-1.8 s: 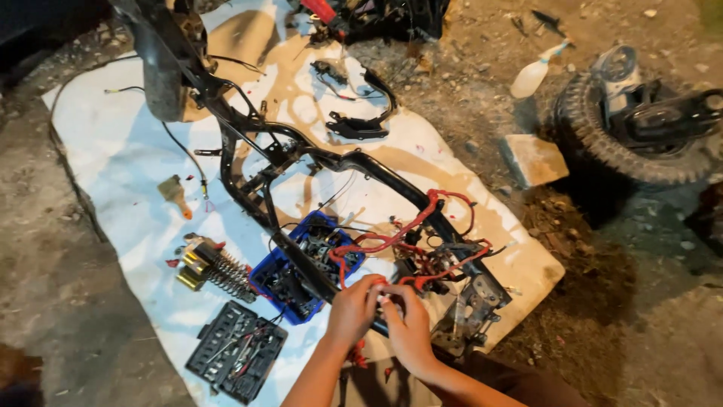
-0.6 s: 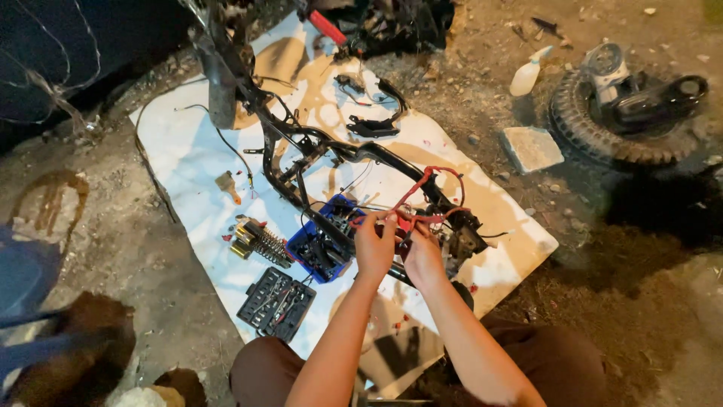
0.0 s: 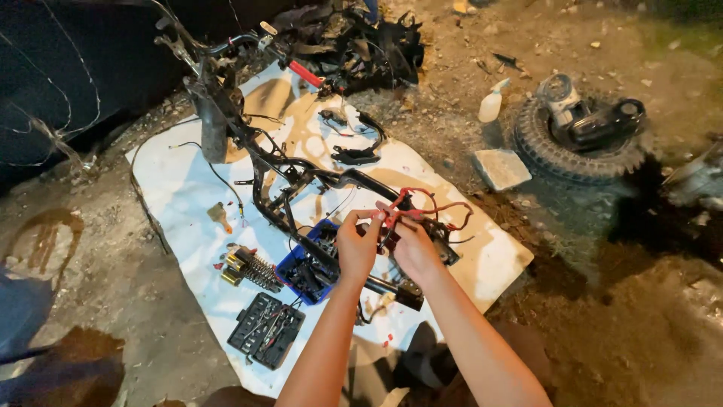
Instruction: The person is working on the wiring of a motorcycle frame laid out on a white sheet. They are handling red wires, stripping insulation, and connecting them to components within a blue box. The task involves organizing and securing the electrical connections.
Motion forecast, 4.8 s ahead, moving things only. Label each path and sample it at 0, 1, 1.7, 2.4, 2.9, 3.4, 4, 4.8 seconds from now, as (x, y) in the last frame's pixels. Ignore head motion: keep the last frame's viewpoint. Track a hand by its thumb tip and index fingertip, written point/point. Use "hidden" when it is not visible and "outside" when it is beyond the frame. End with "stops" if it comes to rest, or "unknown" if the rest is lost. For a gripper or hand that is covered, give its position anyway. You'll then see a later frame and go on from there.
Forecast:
left hand: (381, 215)/(378, 217) (398, 242)/(392, 233) (378, 231)/(374, 226) (378, 231)/(373, 227) (380, 237)/(376, 231) (382, 239)/(376, 234) (386, 233)/(380, 228) (389, 235)/(380, 227)
right hand: (392, 220)/(379, 206) (400, 230)/(401, 225) (396, 232)/(394, 230) (394, 231)/(393, 231) (398, 232)/(396, 230) (398, 231)/(396, 230) (408, 228)/(403, 226) (406, 220)/(406, 217)

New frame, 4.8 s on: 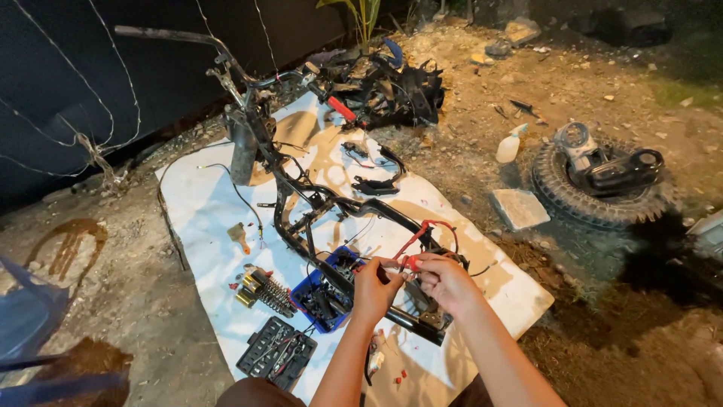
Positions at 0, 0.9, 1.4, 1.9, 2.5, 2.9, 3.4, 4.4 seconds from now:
red wiring harness: (409, 258) (413, 264) (412, 265) (409, 266) (404, 271) (419, 266) (408, 260) (413, 264)
left hand: (404, 275)/(395, 267) (419, 293)/(405, 290) (419, 290)/(409, 263) (406, 279)/(407, 272) (396, 274)/(395, 269) (398, 274)/(398, 278) (401, 271)/(403, 280) (403, 264)/(402, 274)
right hand: (421, 260)/(420, 257) (423, 262)/(419, 258) (418, 270)/(416, 264) (412, 276)/(433, 271) (420, 282)/(412, 279) (409, 279)/(406, 270) (413, 286)/(401, 248) (426, 271)/(432, 267)

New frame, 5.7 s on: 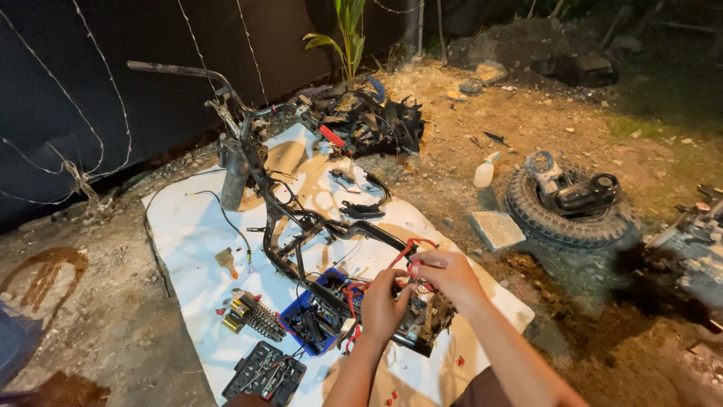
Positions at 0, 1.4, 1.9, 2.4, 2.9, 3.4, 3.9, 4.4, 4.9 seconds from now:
red wiring harness: (411, 270) (401, 283) (402, 288) (406, 287) (407, 289) (406, 287) (408, 287) stops
left hand: (415, 286)/(405, 274) (392, 278)/(393, 284) (399, 296)/(403, 295) (403, 308)/(410, 311) (400, 299)/(401, 304) (402, 297)/(401, 308) (403, 300)/(401, 303) (403, 292)/(400, 295) (405, 304)/(397, 303)
right hand: (415, 270)/(412, 259) (408, 298)/(406, 285) (410, 289)/(408, 280) (409, 291)/(410, 279) (413, 302)/(411, 299) (415, 298)/(412, 296) (416, 298)/(411, 294) (427, 292)/(426, 288) (428, 286)/(424, 287)

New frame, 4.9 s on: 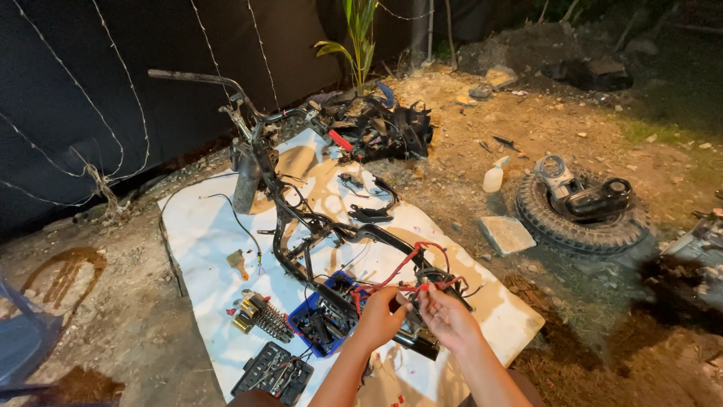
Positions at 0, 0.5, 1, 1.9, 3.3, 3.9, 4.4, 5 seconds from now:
left hand: (410, 306)/(402, 305) (405, 309)/(397, 284) (419, 296)/(415, 291) (404, 288)/(400, 288) (411, 300)/(399, 289) (413, 307)/(406, 296) (418, 308)/(423, 309) (421, 316)/(424, 305)
right hand: (433, 288)/(429, 289) (427, 293)/(425, 291) (426, 292)/(424, 290) (429, 292)/(422, 290) (435, 292)/(424, 292) (437, 292)/(431, 295) (437, 288)/(428, 287) (453, 287)/(423, 283)

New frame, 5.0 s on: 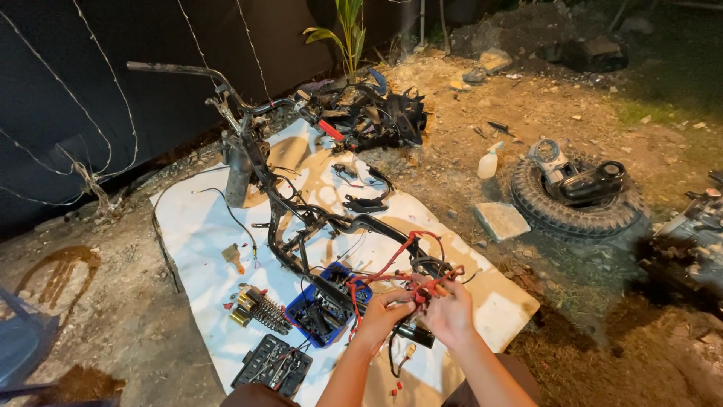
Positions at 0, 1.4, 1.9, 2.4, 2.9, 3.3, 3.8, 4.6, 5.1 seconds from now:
left hand: (413, 308)/(417, 298) (405, 315)/(400, 293) (412, 305)/(406, 294) (405, 285)/(403, 293) (410, 297)/(412, 301) (402, 300)/(406, 298) (399, 300)/(404, 304) (408, 311)/(398, 295) (409, 304)/(403, 291)
right hand: (446, 279)/(415, 276) (422, 300)/(422, 295) (419, 297)/(420, 291) (427, 287)/(424, 286) (421, 287)/(418, 288) (416, 300)/(415, 287) (415, 298)/(413, 288) (420, 297)/(416, 290) (419, 292)/(416, 293)

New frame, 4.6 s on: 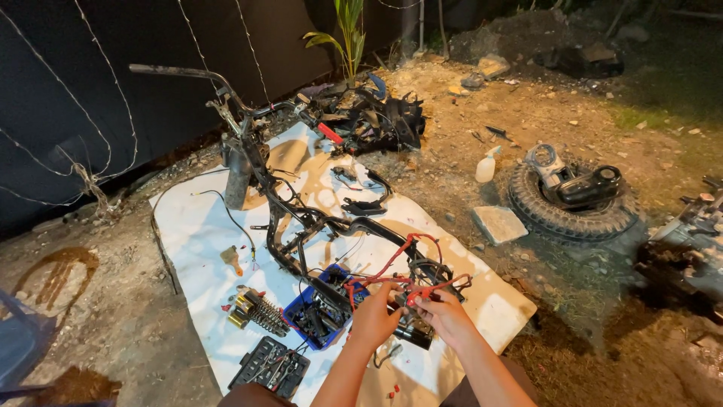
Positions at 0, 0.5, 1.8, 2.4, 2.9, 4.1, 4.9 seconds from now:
left hand: (407, 311)/(398, 295) (408, 305)/(402, 291) (408, 297)/(403, 312) (407, 297)/(404, 291) (407, 309)/(400, 293) (413, 300)/(411, 290) (407, 283)/(402, 285)
right hand: (420, 298)/(415, 291) (419, 293)/(415, 294) (415, 304)/(410, 295) (419, 301)/(419, 292) (426, 294)/(424, 283) (450, 274)/(425, 285) (431, 289)/(425, 294)

